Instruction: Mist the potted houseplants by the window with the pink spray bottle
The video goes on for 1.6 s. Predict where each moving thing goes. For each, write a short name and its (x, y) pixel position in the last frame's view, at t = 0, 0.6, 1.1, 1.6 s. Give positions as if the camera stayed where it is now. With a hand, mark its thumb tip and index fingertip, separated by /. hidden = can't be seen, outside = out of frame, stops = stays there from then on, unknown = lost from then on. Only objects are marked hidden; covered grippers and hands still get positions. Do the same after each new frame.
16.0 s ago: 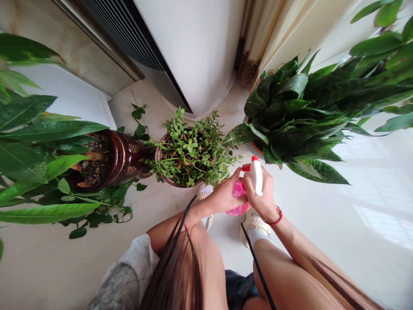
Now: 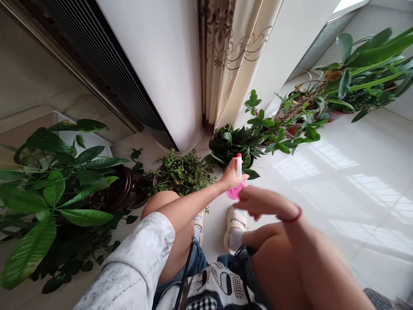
pink spray bottle: (236, 182) (240, 195) (222, 198) (226, 199)
left hand: (248, 177)/(243, 164) (251, 197)/(245, 165) (286, 277)/(279, 272) (251, 259)/(248, 242)
right hand: (229, 208)/(243, 213) (235, 188)/(243, 164) (233, 187)/(232, 180) (231, 187)/(231, 184)

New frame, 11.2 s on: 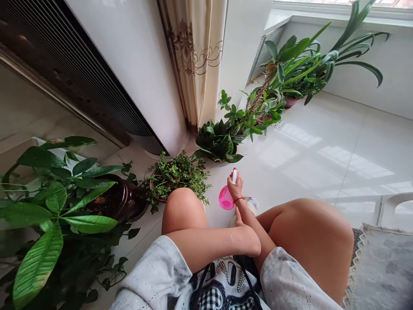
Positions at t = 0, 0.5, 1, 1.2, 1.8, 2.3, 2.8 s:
pink spray bottle: (228, 194) (226, 191) (268, 168) (274, 167) (270, 160) (274, 162) (272, 164)
right hand: (231, 178)/(231, 177) (231, 174)/(231, 173) (252, 152)/(251, 150) (260, 151)/(257, 147) (259, 144)/(257, 144) (260, 147)/(261, 144) (258, 150)/(259, 146)

